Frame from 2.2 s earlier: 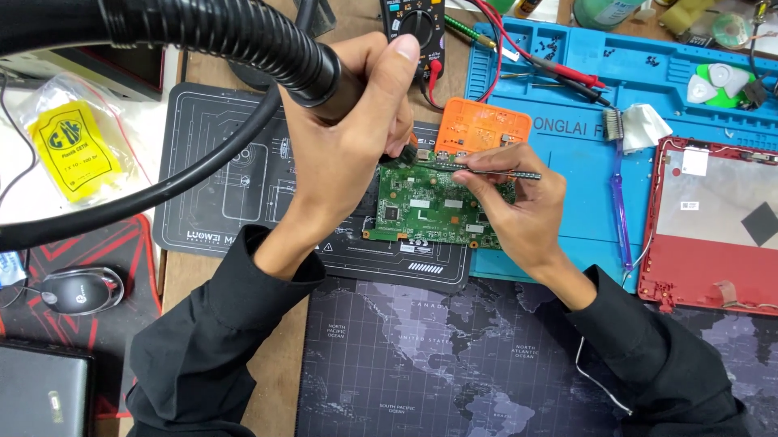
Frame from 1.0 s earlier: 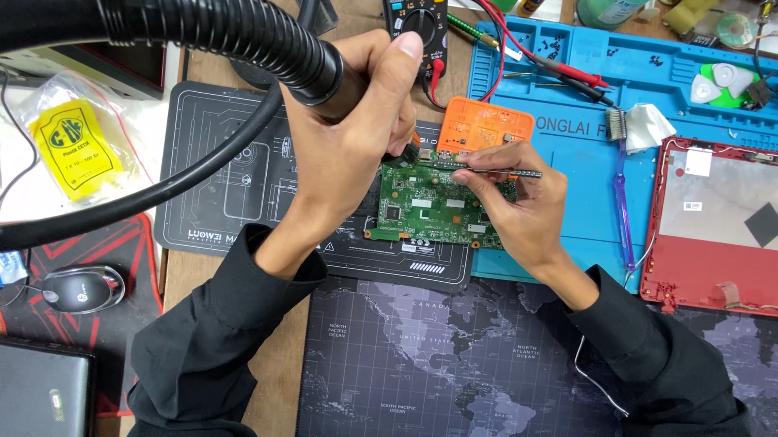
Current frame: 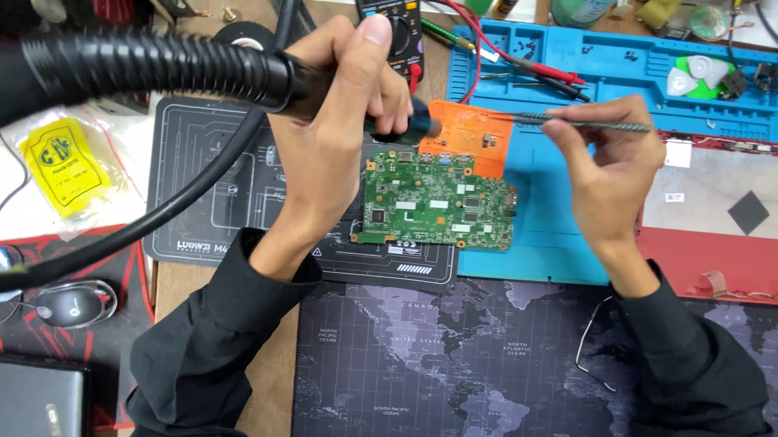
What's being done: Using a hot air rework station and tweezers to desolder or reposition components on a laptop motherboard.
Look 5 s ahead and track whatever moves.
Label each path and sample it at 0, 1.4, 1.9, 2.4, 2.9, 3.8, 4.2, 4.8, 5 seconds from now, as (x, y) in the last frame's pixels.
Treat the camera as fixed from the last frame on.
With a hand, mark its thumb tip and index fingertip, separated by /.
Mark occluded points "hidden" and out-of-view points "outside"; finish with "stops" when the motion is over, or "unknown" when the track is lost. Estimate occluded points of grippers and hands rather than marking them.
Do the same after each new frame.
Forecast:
black hot air gun with hose: (314, 95) (270, 110) (256, 104) (265, 105) (264, 105) (258, 102) (286, 88) (403, 60) (412, 61)
patterned metal tweezers: (569, 121) (506, 150) (460, 168) (457, 168) (456, 168) (458, 169) (551, 129) (558, 119) (556, 118)
left hand: (376, 29)/(364, 107) (329, 49)/(328, 123) (317, 54)/(310, 126) (322, 54)/(314, 126) (323, 52)/(311, 128) (317, 55)/(310, 127) (351, 36)/(339, 110) (472, 3)/(443, 72) (479, 8)/(451, 73)
right hand: (547, 118)/(573, 115) (485, 152)/(503, 145) (439, 179)/(455, 167) (436, 180)/(454, 168) (435, 179)/(453, 169) (437, 181)/(455, 169) (524, 128)/(548, 125) (541, 118)/(557, 116) (538, 117)/(557, 112)

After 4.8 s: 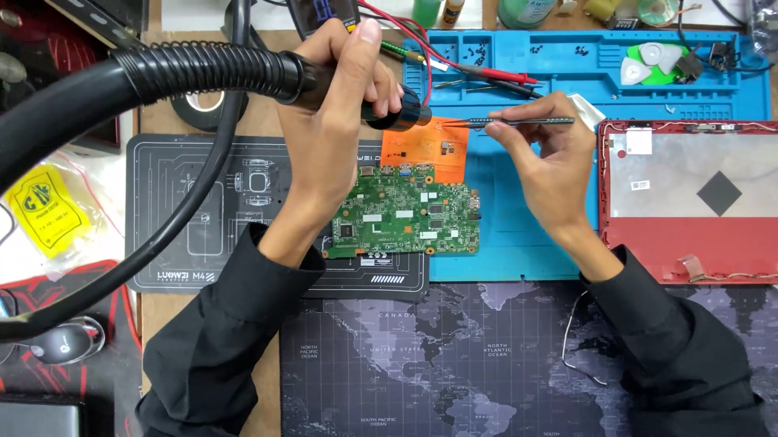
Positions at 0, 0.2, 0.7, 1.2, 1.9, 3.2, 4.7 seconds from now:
black hot air gun with hose: (319, 89) (328, 88) (345, 98) (335, 101) (321, 107) (169, 168) (183, 168)
patterned metal tweezers: (506, 121) (503, 121) (502, 122) (500, 123) (500, 121) (410, 181) (408, 187)
left hand: (370, 31)/(362, 94) (380, 34)/(370, 94) (398, 50)/(389, 105) (390, 48)/(379, 107) (376, 54)/(364, 117) (216, 105)/(231, 175) (232, 113)/(242, 180)
right hand: (490, 122)/(504, 118) (487, 121)/(504, 115) (486, 123)/(502, 119) (483, 123)/(502, 117) (483, 120)/(500, 114) (394, 192)/(405, 179) (390, 199)/(402, 186)

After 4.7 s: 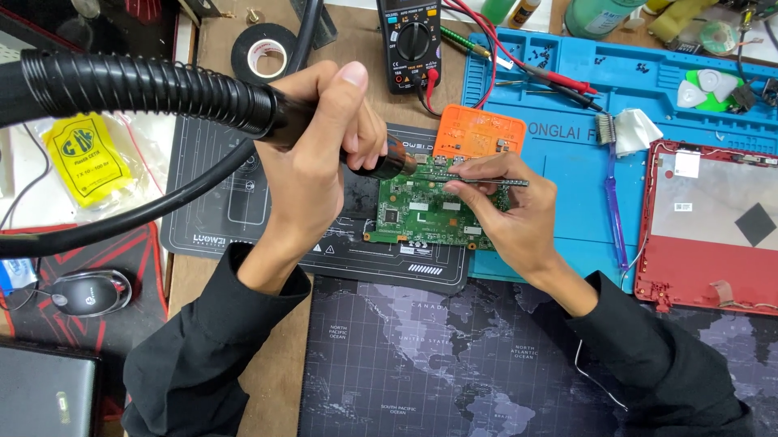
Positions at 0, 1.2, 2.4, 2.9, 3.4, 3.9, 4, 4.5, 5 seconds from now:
black hot air gun with hose: (295, 123) (297, 123) (394, 129) (404, 128) (392, 124) (393, 123) (392, 123) (400, 129) (397, 122)
patterned metal tweezers: (468, 178) (468, 178) (522, 146) (525, 145) (525, 145) (523, 147) (524, 147) (524, 148) (495, 166)
left hand: (359, 73)/(344, 145) (361, 75)/(346, 146) (453, 83)/(406, 152) (464, 82)/(422, 153) (455, 74)/(418, 150) (454, 76)/(421, 148) (452, 76)/(416, 153) (459, 82)/(408, 150) (454, 75)/(409, 145)
right hand: (447, 188)/(463, 177) (446, 186)/(465, 175) (503, 146)/(523, 140) (506, 143)/(529, 139) (507, 144)/(529, 139) (504, 145)/(525, 141) (504, 146)/(526, 141) (504, 146)/(525, 142) (469, 172)/(489, 165)

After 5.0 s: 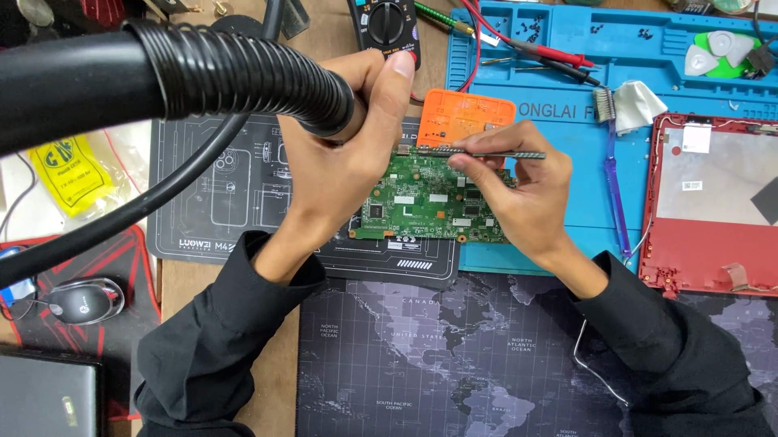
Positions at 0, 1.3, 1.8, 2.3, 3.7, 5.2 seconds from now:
black hot air gun with hose: (348, 115) (346, 114) (345, 115) (345, 114) (339, 115) (329, 110)
patterned metal tweezers: (478, 152) (458, 161) (457, 161) (457, 161) (458, 162) (454, 156)
left hand: (405, 59)/(365, 139) (403, 58)/(353, 135) (403, 57)/(349, 134) (403, 58)/(353, 135) (397, 57)/(368, 141) (385, 50)/(358, 136)
right hand: (451, 160)/(472, 151) (434, 173)/(452, 161) (434, 173)/(452, 161) (433, 173)/(451, 161) (434, 172)/(451, 162) (429, 167)/(449, 153)

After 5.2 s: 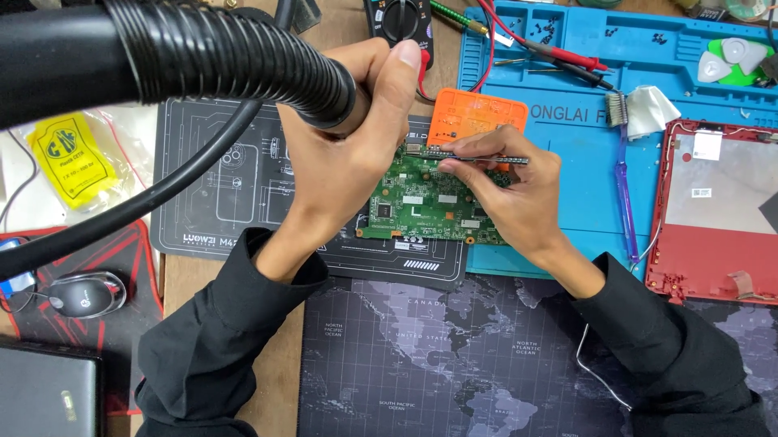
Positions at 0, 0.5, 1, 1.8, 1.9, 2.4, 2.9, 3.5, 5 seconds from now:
left hand: (410, 48)/(377, 135) (412, 51)/(375, 136) (414, 50)/(393, 129) (419, 60)/(390, 142) (417, 60)/(392, 139) (411, 57)/(383, 141) (406, 49)/(374, 135) (405, 52)/(377, 136) (414, 54)/(396, 131)

